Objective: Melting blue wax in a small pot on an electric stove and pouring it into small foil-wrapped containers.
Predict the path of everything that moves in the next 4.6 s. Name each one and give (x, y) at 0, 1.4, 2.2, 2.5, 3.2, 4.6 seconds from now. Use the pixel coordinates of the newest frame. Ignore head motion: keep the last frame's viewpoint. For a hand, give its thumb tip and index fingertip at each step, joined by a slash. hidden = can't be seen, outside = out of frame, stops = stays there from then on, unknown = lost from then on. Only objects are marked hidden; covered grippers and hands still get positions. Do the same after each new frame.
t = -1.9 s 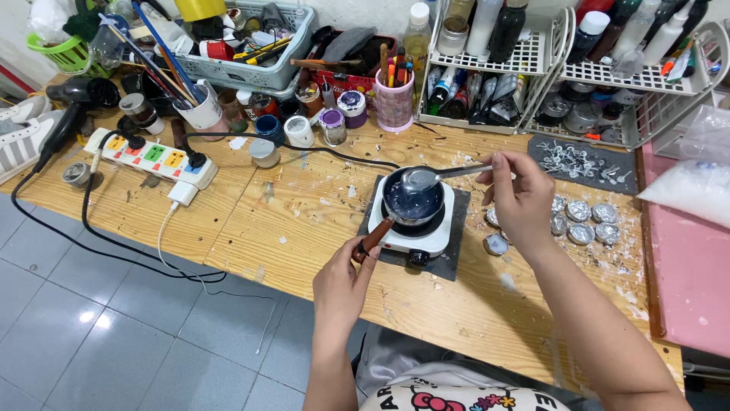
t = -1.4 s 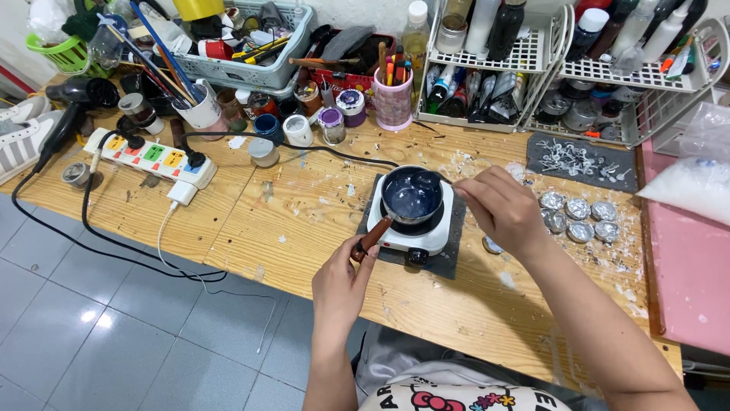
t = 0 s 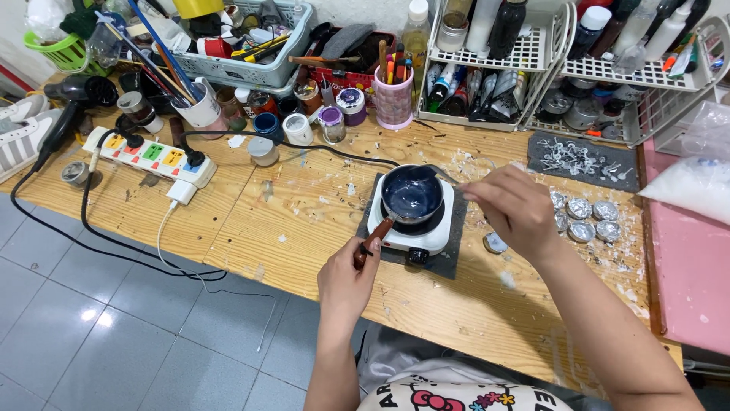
metal spoon: (447, 178) (421, 209) (424, 210) (428, 221) stops
right hand: (463, 196)/(464, 190) (440, 234)/(432, 220) (451, 231)/(437, 222) (463, 241)/(448, 234) (457, 249)/(439, 236) (461, 250)/(443, 236)

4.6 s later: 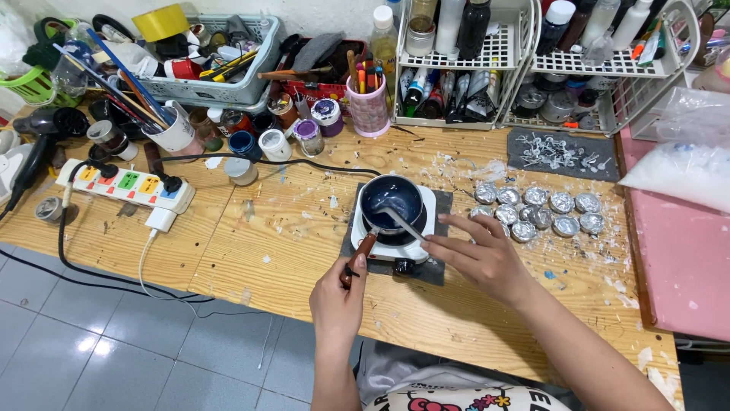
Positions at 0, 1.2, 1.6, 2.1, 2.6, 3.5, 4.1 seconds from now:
metal spoon: (407, 227) (411, 211) (416, 223) (421, 233) stops
small foil-wrapped container: (542, 218) (542, 218) (542, 218) (542, 218) (542, 218) (565, 247) (551, 250)
right hand: (444, 257)/(424, 245) (448, 237)/(429, 227) (451, 252)/(439, 238) (451, 259)/(443, 236) (595, 199)/(602, 185) (560, 262)/(562, 234) (548, 268)/(557, 238)

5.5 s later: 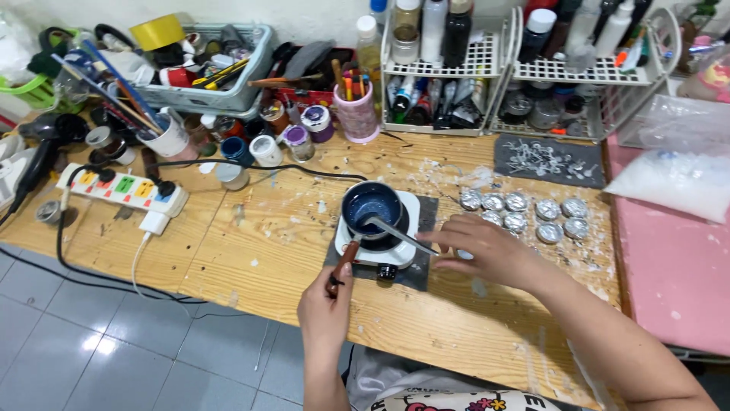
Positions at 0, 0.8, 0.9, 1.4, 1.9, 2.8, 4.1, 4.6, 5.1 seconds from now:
metal spoon: (400, 235) (385, 200) (377, 203) (386, 208) (377, 225) (387, 212) (377, 217) (392, 222) (400, 223)
left hand: (349, 268)/(346, 276) (349, 267)/(344, 282) (350, 268)/(344, 282) (352, 270)/(345, 282) (344, 273)/(338, 269) (354, 272)/(346, 268) (361, 288)/(340, 265) stops
right hand: (437, 268)/(419, 236) (395, 209)/(388, 199) (390, 211)/(384, 201) (399, 215)/(395, 206) (395, 233)/(388, 222) (407, 225)/(397, 214) (406, 240)/(391, 228) (414, 246)/(402, 232) (417, 241)/(409, 215)

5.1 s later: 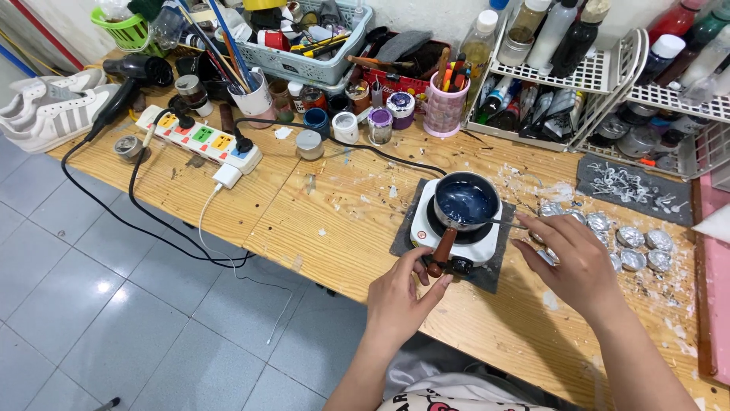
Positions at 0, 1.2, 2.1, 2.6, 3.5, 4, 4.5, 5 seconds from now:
metal spoon: (500, 221) (498, 196) (511, 192) (501, 212) (510, 200) (501, 207) (510, 196) (498, 208)
right hand: (517, 243)/(518, 215) (532, 201)/(527, 200) (545, 204)/(547, 208) (527, 204)/(526, 211) (528, 210)/(534, 212) (540, 195)/(536, 204) (533, 203)/(535, 205) (526, 199)/(524, 205)

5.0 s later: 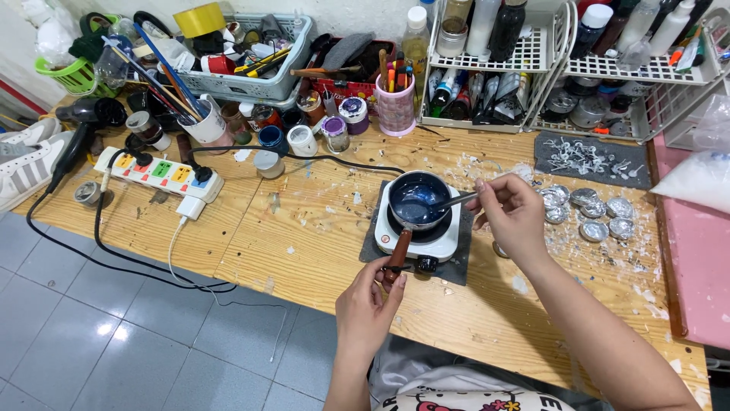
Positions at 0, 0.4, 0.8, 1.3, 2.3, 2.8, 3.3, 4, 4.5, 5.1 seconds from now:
metal spoon: (455, 201) (457, 190) (452, 194) (444, 196) (441, 206) (447, 198) (430, 222) stops
small foil-wrapped container: hidden hidden hidden (552, 201) (552, 201) (552, 201) (552, 201) (548, 202) (562, 218) (548, 250)
left hand: (405, 278)/(389, 261) (405, 277)/(394, 266) (402, 268)/(393, 278) (395, 270)/(392, 274) (393, 274)/(389, 275) (395, 270)/(390, 276) (390, 273)/(387, 273) (390, 267)/(386, 278) stops
right hand: (480, 188)/(479, 194) (497, 181)/(496, 186) (473, 200)/(476, 198) (472, 179)/(469, 186) (469, 195)/(467, 203) (476, 203)/(473, 201) (464, 246)/(453, 235) (550, 214)/(549, 182) (568, 233)/(558, 207) (555, 266)/(556, 240)

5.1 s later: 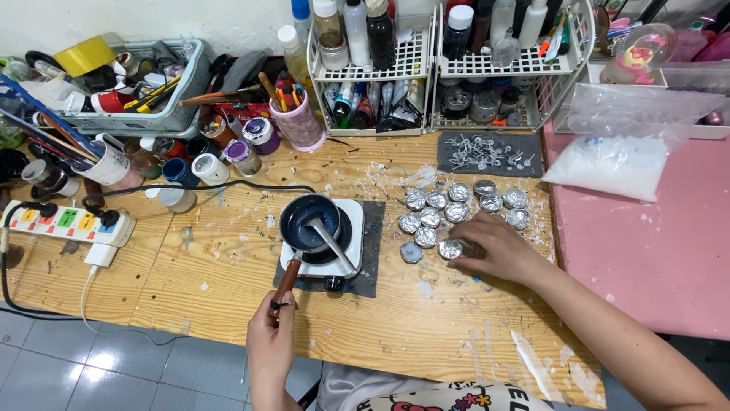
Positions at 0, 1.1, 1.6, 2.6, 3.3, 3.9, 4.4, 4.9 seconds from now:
small foil-wrapped container: (485, 188) (472, 232) (468, 241) stops
right hand: (453, 264)/(454, 238) (477, 224)/(474, 220) (472, 236)/(475, 229) (468, 257)/(464, 232) (507, 229)/(508, 212) (500, 237)/(502, 217) (520, 220)/(525, 202) (516, 217)/(529, 202)

